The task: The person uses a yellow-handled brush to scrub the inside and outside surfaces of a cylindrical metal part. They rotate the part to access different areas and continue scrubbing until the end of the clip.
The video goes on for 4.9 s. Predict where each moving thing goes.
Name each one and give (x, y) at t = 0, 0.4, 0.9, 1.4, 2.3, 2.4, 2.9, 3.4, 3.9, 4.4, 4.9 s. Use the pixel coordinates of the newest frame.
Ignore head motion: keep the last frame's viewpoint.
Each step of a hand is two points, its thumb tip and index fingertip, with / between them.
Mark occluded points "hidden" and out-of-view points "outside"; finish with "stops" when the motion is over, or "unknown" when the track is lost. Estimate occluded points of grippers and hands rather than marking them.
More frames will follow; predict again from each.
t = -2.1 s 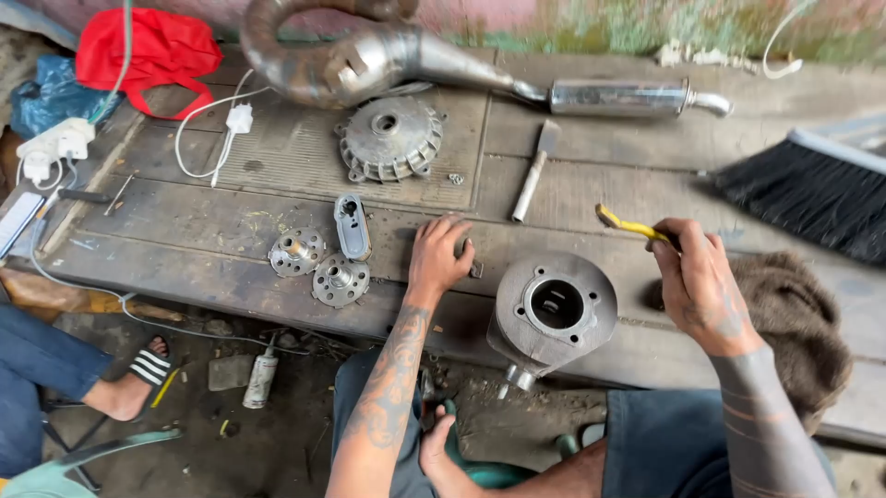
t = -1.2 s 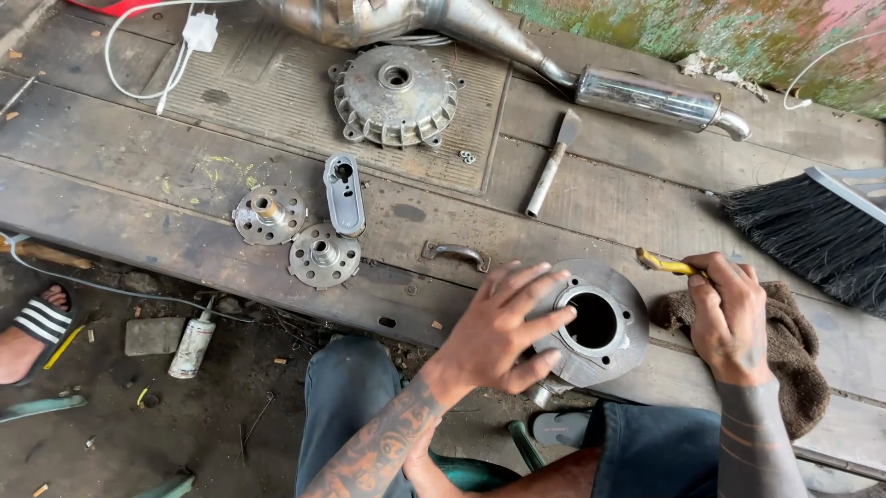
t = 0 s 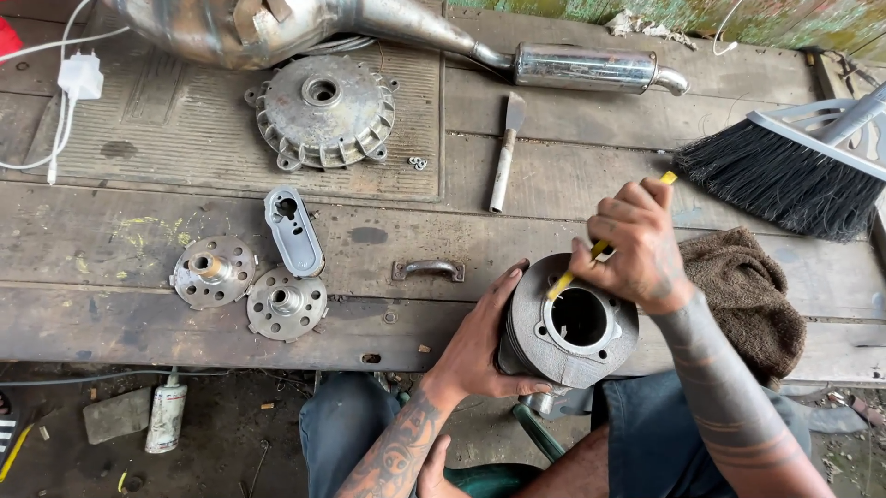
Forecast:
yellow-handled brush: (609, 239) (589, 260) (587, 262) (589, 270) (596, 256) (612, 242) (601, 251) (589, 270) (597, 264) (635, 219) (703, 206)
left hand: (551, 398)/(522, 267) (549, 393)/(520, 266) (549, 393)/(519, 268) (551, 392)/(521, 267) (548, 390)/(520, 268) (549, 391)/(519, 266) (548, 390)/(517, 267) (549, 393)/(519, 268) (547, 391)/(517, 268) (543, 391)/(513, 270) (548, 400)/(541, 315)
right hand: (568, 240)/(605, 250) (551, 262)/(583, 271) (550, 259)/(582, 270) (550, 269)/(575, 279) (555, 258)/(589, 268) (568, 236)/(603, 253) (562, 249)/(596, 263) (546, 265)/(576, 283) (553, 261)/(582, 276) (597, 217)/(619, 233) (699, 177)/(707, 222)

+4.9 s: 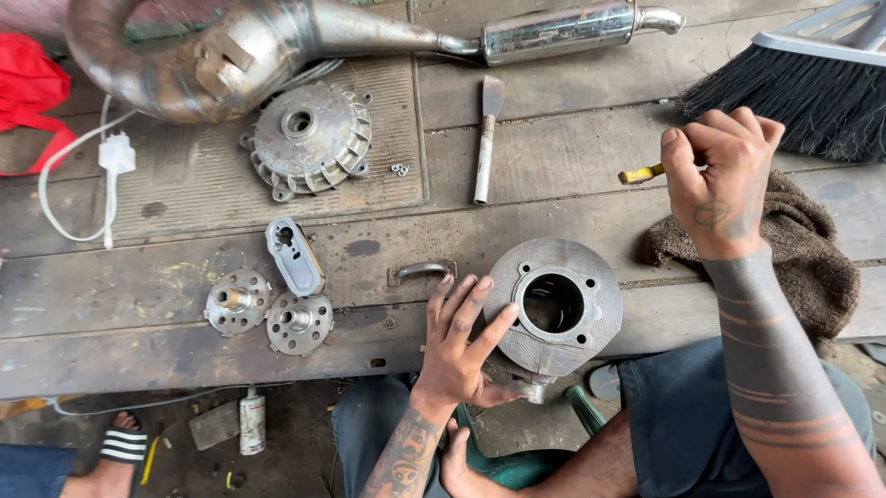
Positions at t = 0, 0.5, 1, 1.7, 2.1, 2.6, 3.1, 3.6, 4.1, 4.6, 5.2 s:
yellow-handled brush: (685, 165) (689, 164) (694, 156) (684, 201) (662, 233) (637, 292) (669, 263) (624, 291) (663, 273) (640, 287) (615, 303)
left hand: (529, 395)/(516, 309) (565, 365)/(544, 266) (555, 325)/(526, 263) (569, 389)/(522, 263) (606, 361)/(510, 283) (564, 382)/(501, 319) (555, 384)/(484, 331) (554, 383)/(479, 330) (551, 382)/(479, 324) stops
right hand: (674, 133)/(694, 181) (669, 134)/(674, 183) (674, 138)/(680, 184) (638, 198)/(657, 214) (623, 250)/(625, 244) (591, 330)/(604, 317) (625, 302)/(640, 285) (574, 326)/(594, 314) (615, 306)/(635, 291) (599, 318)/(603, 301) (560, 333)/(581, 317)

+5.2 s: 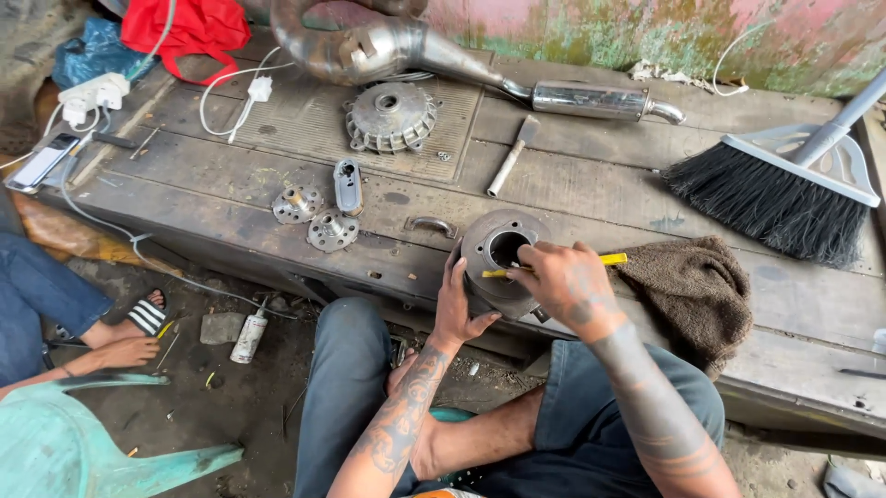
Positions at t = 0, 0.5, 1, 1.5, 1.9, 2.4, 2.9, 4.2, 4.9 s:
yellow-handled brush: (555, 266) (574, 273) (573, 270) (604, 266) (599, 279) (573, 321) (556, 323) (592, 312) (584, 314)
left hand: (499, 315)/(462, 254) (497, 312)/(459, 253) (496, 315)/(459, 257) (497, 314)/(460, 258) (497, 312)/(460, 256) (498, 317)/(455, 256) (497, 317)/(459, 256) (484, 318)/(458, 255) (488, 421)/(460, 397)
right hand: (511, 275)/(529, 271) (535, 280)/(548, 277) (531, 282)/(548, 278) (561, 272)/(580, 273) (556, 288)/(571, 289) (543, 318)/(546, 313) (524, 317)/(530, 312) (553, 308)/(560, 305) (546, 307)/(556, 308)

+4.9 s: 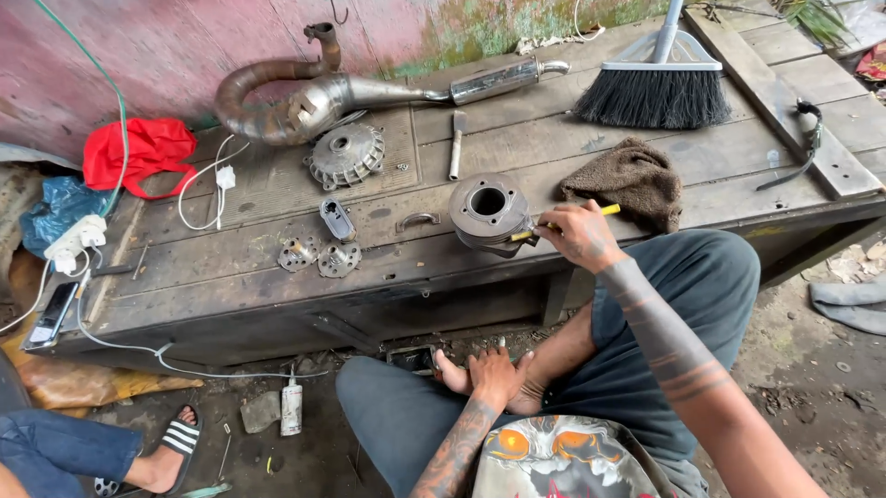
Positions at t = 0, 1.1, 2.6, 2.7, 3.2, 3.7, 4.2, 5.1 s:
yellow-handled brush: (565, 223) (558, 221) (564, 212) (557, 208) (567, 190) (559, 175) (537, 170) (561, 178)
left hand: (533, 355)/(502, 352) (532, 359)/(506, 363) (543, 297)/(537, 300) (487, 270)/(483, 272) (459, 244)/(452, 236) stops
right hand: (536, 231)/(543, 228) (526, 232)/(534, 231) (536, 212)/(539, 212) (525, 213)/(532, 210) (535, 192)/(542, 193) (526, 181)/(539, 182) (507, 170)/(519, 175) (533, 180)/(542, 183)

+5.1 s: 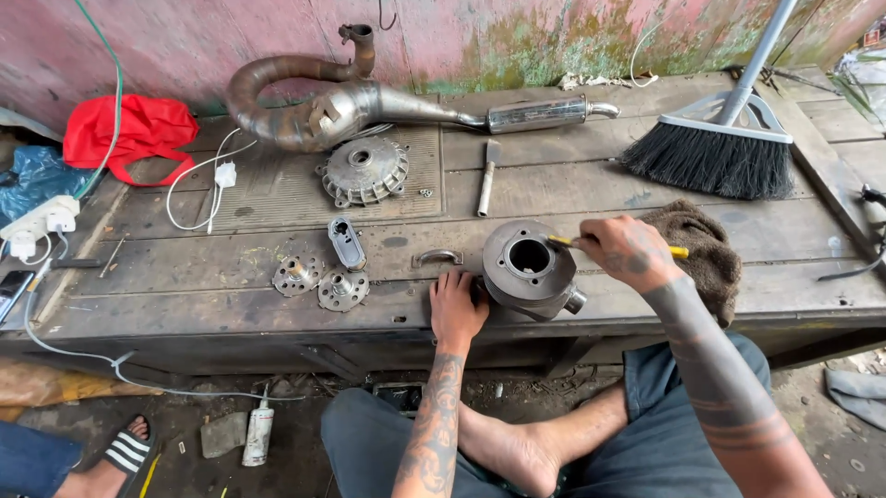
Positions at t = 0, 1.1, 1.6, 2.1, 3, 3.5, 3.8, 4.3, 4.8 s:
yellow-handled brush: (616, 245) (589, 239) (595, 237) (604, 248) (541, 246) (569, 231) (601, 242) (593, 228) (586, 225)
right hand: (583, 242)/(593, 247) (556, 234)/(568, 238) (565, 231)/(573, 235) (570, 238)/(576, 242) (513, 245)/(515, 247) (538, 231)/(545, 231) (562, 240)/(577, 243) (555, 230)/(562, 231) (549, 226)/(556, 230)

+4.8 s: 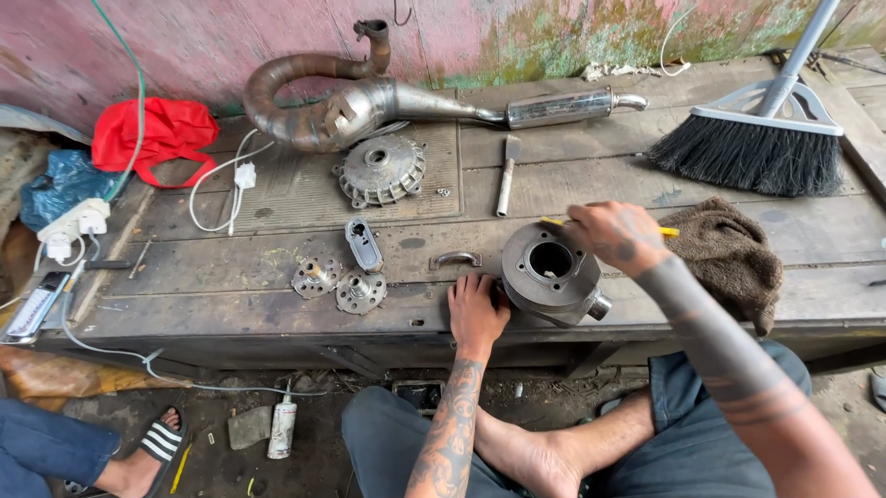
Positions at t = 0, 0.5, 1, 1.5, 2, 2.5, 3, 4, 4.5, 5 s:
yellow-handled brush: (609, 225) (606, 223) (591, 223) (587, 225) (604, 238) (582, 233) (585, 231) (588, 237) (575, 259) (596, 226)
right hand: (570, 227)/(577, 231) (571, 225)/(577, 227) (559, 225)/(554, 219) (553, 223)/(555, 225) (569, 235)/(580, 235) (547, 234)/(552, 234) (556, 240)/(552, 227) (545, 232)/(563, 237) (535, 265)/(550, 265) (550, 222)/(575, 234)

